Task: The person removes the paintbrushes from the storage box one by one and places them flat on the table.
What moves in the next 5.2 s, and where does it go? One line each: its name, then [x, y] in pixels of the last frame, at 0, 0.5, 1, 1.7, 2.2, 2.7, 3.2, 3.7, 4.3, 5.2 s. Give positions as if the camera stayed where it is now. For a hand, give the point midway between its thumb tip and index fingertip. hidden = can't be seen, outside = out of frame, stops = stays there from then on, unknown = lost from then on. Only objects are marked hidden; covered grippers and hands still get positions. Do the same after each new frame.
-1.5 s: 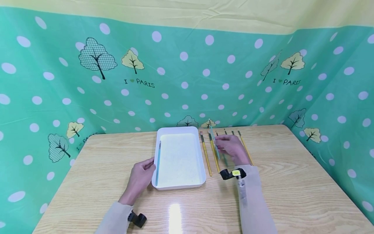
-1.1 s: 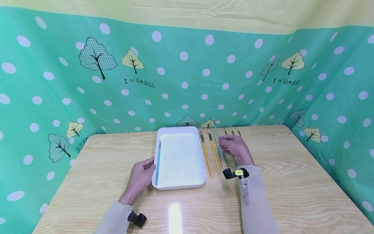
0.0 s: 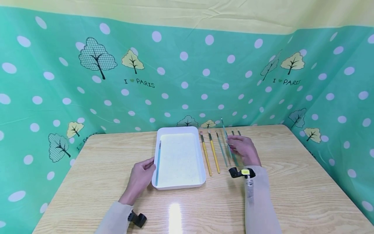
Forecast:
thin teal paintbrush: [227, 138] [231, 139] [236, 139] [242, 140] [246, 142] [250, 142] [254, 142] [255, 142] [255, 143] [253, 145]
right hand: [226, 140] [230, 140] [235, 140] [241, 141] [245, 142] [250, 143] [254, 144] [256, 145] stops

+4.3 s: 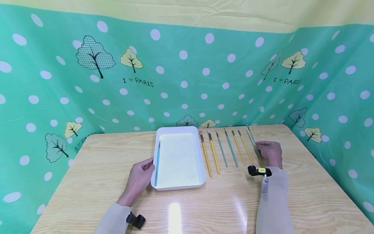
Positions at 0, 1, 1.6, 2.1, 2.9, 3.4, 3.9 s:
right hand: [257, 146] [256, 147] [256, 149] [257, 148] [250, 143] [243, 141] [235, 140]

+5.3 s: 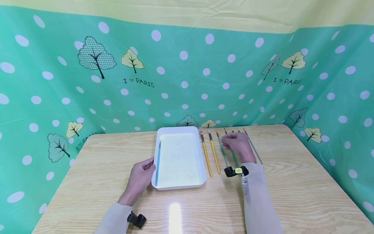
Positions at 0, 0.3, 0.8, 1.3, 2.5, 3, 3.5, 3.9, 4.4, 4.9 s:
right hand: [221, 139] [219, 140] [214, 140] [209, 141] [196, 144] [190, 149] [185, 152] [181, 155] [177, 157] [169, 162]

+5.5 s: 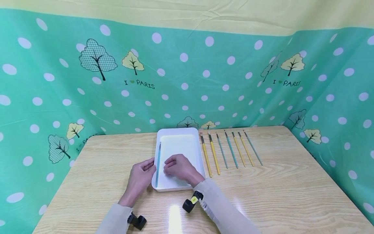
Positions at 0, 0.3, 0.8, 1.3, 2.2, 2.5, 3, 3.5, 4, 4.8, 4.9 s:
light blue paintbrush: [158, 164] [158, 164] [158, 164] [158, 165] [158, 164] [158, 162] [160, 157] [160, 157] [160, 157] [166, 154] [168, 155]
right hand: [161, 170] [160, 171] [156, 174] [156, 175] [154, 176] [153, 174] [155, 173] [157, 170] [159, 169] [165, 165] [165, 165]

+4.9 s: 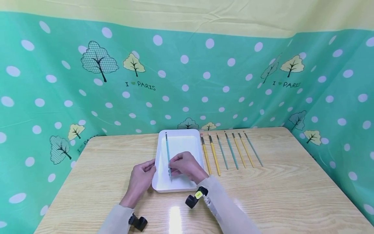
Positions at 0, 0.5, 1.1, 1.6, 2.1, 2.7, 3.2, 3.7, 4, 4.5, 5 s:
light blue paintbrush: [168, 155] [172, 154] [177, 152] [183, 149] [188, 147] [195, 144] [200, 142] [204, 140] [206, 140] [210, 139] [214, 138]
right hand: [166, 166] [170, 164] [175, 160] [181, 157] [187, 154] [194, 149] [199, 147] [204, 146] [207, 145] [210, 145] [213, 143]

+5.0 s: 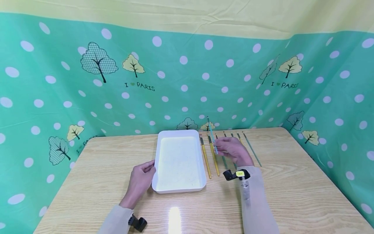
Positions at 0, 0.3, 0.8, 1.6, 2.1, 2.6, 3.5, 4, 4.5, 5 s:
light blue paintbrush: [213, 138] [216, 138] [220, 138] [227, 137] [233, 138] [237, 138] [245, 138] [249, 140] [255, 143] [259, 145]
right hand: [213, 144] [216, 144] [220, 142] [227, 141] [232, 142] [237, 142] [244, 143] [249, 144] [254, 147] [260, 150]

